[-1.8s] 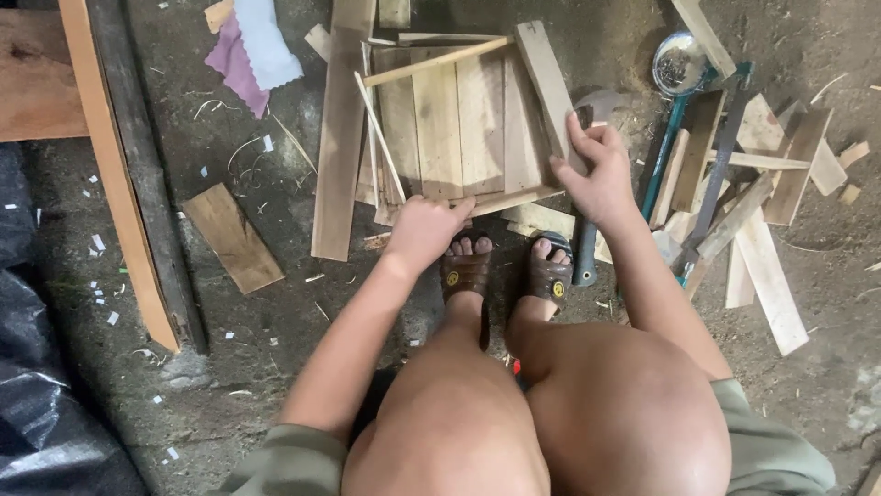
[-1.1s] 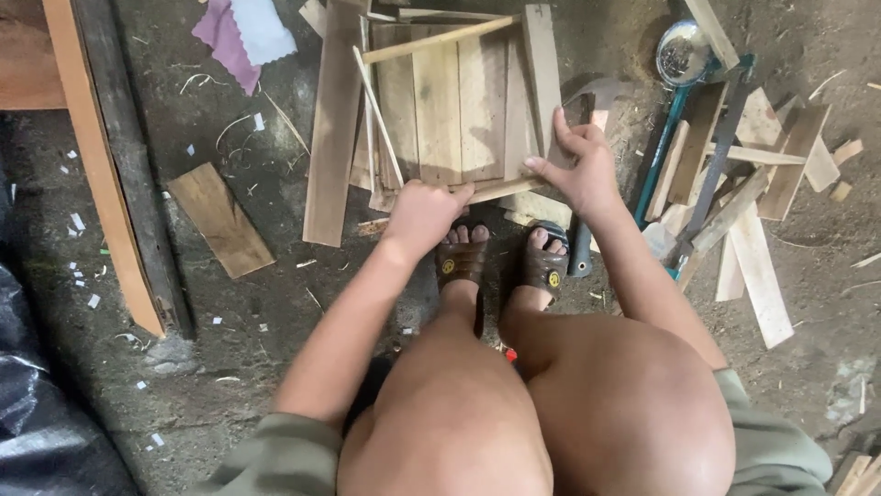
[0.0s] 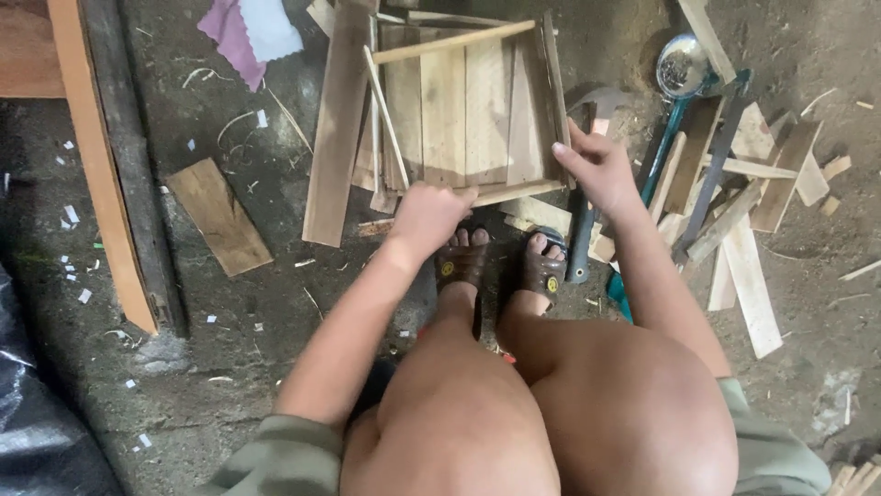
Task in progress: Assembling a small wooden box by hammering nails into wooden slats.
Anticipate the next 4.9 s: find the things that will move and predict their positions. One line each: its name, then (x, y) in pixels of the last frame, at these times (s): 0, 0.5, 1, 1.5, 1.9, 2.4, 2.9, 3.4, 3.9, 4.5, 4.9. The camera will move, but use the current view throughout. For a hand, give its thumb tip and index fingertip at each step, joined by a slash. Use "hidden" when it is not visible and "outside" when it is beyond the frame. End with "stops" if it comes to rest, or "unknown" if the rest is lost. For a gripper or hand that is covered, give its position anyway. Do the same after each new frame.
claw hammer: (586, 186) (586, 186) (586, 186) (586, 186) (586, 186) (586, 186) (586, 186) (586, 186) (586, 186) (696, 117) (857, 38)
grey-brown wooden slat with nails: (556, 91) (556, 88) (550, 87) (550, 89) (549, 93) (540, 94) (538, 93) (528, 100) (536, 114) stops
left hand: (462, 220)/(468, 203) (463, 213)/(468, 204) (457, 207)/(470, 202) (455, 205)/(474, 199) (456, 206)/(472, 201) (459, 204)/(468, 203) (471, 218)/(468, 203) (543, 98)/(517, 110) (543, 99)/(520, 117) (542, 104)/(518, 123) (542, 104)/(513, 125)
right hand: (544, 150)/(552, 142) (552, 155)/(571, 125) (549, 153)/(568, 121) (548, 154)/(571, 119) (538, 161)/(564, 123) (523, 169)/(549, 127) (518, 171)/(548, 128) (509, 171)/(531, 137) (596, 164)/(607, 153) (595, 200)/(612, 203) (623, 180)/(620, 186)

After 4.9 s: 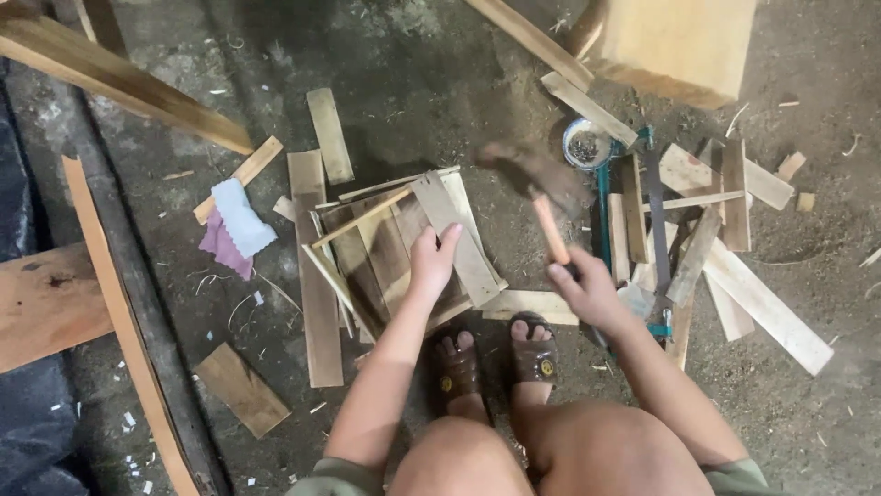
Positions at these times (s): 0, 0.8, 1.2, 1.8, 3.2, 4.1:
claw hammer: (546, 218) (488, 219) (492, 220) (466, 218) (550, 334) (535, 356)
right hand: (545, 269)/(547, 274) (498, 265)/(509, 270) (497, 266)/(506, 271) (481, 265)/(494, 274) (574, 373)/(584, 382) (559, 380)/(569, 376)

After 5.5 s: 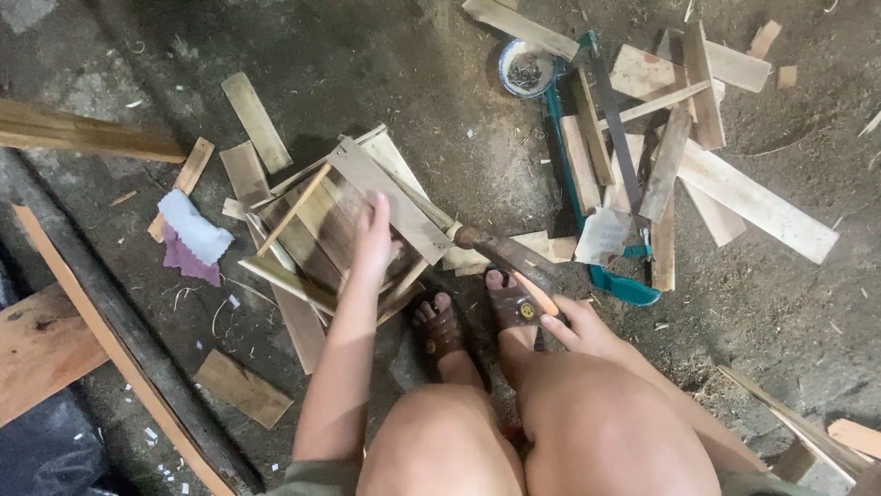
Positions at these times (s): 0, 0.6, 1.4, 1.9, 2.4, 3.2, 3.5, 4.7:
claw hammer: (530, 285) (529, 285) (524, 283) (518, 280) (512, 290) (530, 244) (492, 221) (439, 212)
grey-brown wooden slat with nails: (391, 201) (390, 201) (389, 200) (389, 202) (387, 201) (421, 217) (432, 226) (431, 227)
partly assembled wooden slat frame: (337, 248) (337, 251) (338, 250) (340, 252) (339, 252) (358, 257) (364, 253) (367, 251)
left hand: (390, 195)/(375, 206) (446, 265)/(418, 266) (448, 264)/(420, 269) (447, 265)/(420, 270) (446, 267)/(422, 271) (439, 289)/(431, 288) (430, 293)/(432, 292) (431, 308)/(429, 284)
right hand: (541, 317)/(554, 325) (540, 315)/(557, 324) (534, 316)/(549, 321) (537, 309)/(543, 306) (532, 315)/(541, 309) (542, 283)/(549, 291) (506, 257)/(511, 257) (465, 252)/(476, 251)

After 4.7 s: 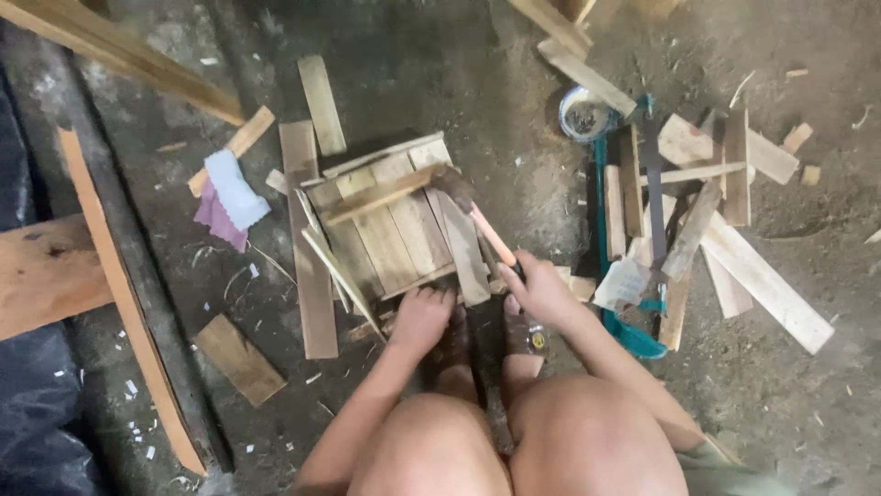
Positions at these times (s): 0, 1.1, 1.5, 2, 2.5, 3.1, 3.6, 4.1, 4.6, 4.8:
claw hammer: (485, 227) (531, 227) (529, 233) (514, 223) (506, 204) (499, 221) (491, 227) (482, 222) (533, 202) (526, 206)
grey-brown wooden slat with nails: (463, 241) (459, 246) (460, 243) (459, 241) (464, 234) (473, 224) (471, 227) (474, 226) (476, 213) (472, 220)
left hand: (446, 319)/(450, 295) (413, 224)/(411, 186) (404, 199)/(408, 185) (409, 202)/(403, 201) (407, 198)/(399, 196) (407, 195)/(398, 193) (405, 201)/(397, 200) (410, 196)/(403, 193) stops
right hand: (502, 270)/(510, 272) (534, 271)/(539, 283) (536, 272)/(540, 284) (523, 262)/(532, 271) (517, 247)/(521, 249) (508, 266)/(518, 273) (500, 267)/(511, 272) (489, 266)/(500, 272) (501, 260)/(525, 241) (498, 263)/(522, 247)

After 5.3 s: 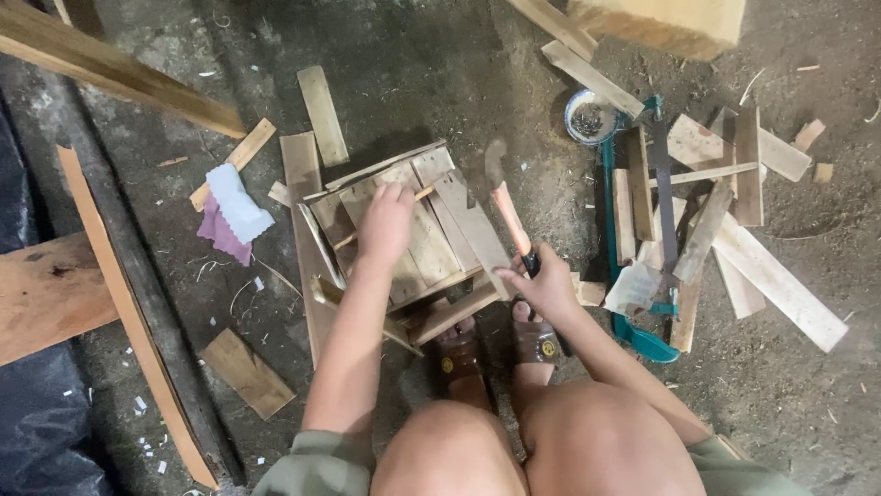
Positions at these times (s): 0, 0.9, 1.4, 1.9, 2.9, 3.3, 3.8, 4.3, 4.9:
claw hammer: (511, 220) (515, 232) (524, 228) (537, 231) (535, 249) (561, 254) (561, 242) (584, 225) (626, 276)
grey-brown wooden slat with nails: (476, 231) (475, 237) (483, 238) (486, 236) (490, 232) (494, 230) (496, 228) (496, 227) (504, 238)
partly assembled wooden slat frame: (410, 269) (412, 267) (417, 267) (423, 267) (422, 273) (431, 269) (431, 258) stops
left hand: (410, 202)/(409, 199) (417, 199)/(417, 194) (419, 204)/(419, 199) (437, 219)/(433, 181) (398, 316)/(365, 316) (420, 304)/(360, 281) (372, 228)/(352, 236) (367, 255)/(337, 245) (386, 261)/(341, 244)
right hand: (499, 274)/(520, 259) (502, 279)/(514, 269) (506, 278)/(524, 262) (499, 286)/(523, 273) (502, 294)/(524, 280) (507, 290)/(531, 279) (521, 273)/(538, 274) (585, 262)/(603, 263) (439, 221)/(430, 188)

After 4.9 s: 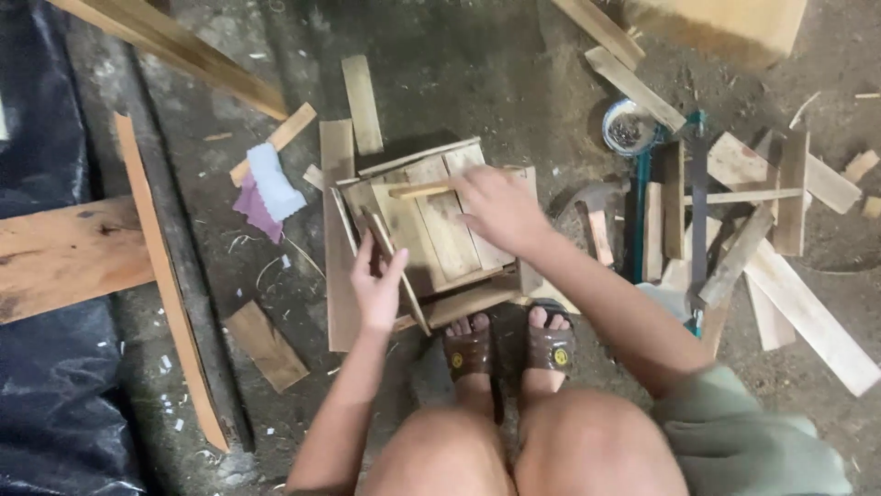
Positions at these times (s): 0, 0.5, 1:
grey-brown wooden slat with nails: (529, 241) (544, 259) hidden
partly assembled wooden slat frame: (452, 251) (497, 273) (434, 261)
left hand: (412, 251)/(370, 230) (472, 329)/(410, 276) (411, 329)/(409, 260)
right hand: (467, 217)/(461, 184) (540, 214)/(505, 196) (463, 253)/(460, 191)

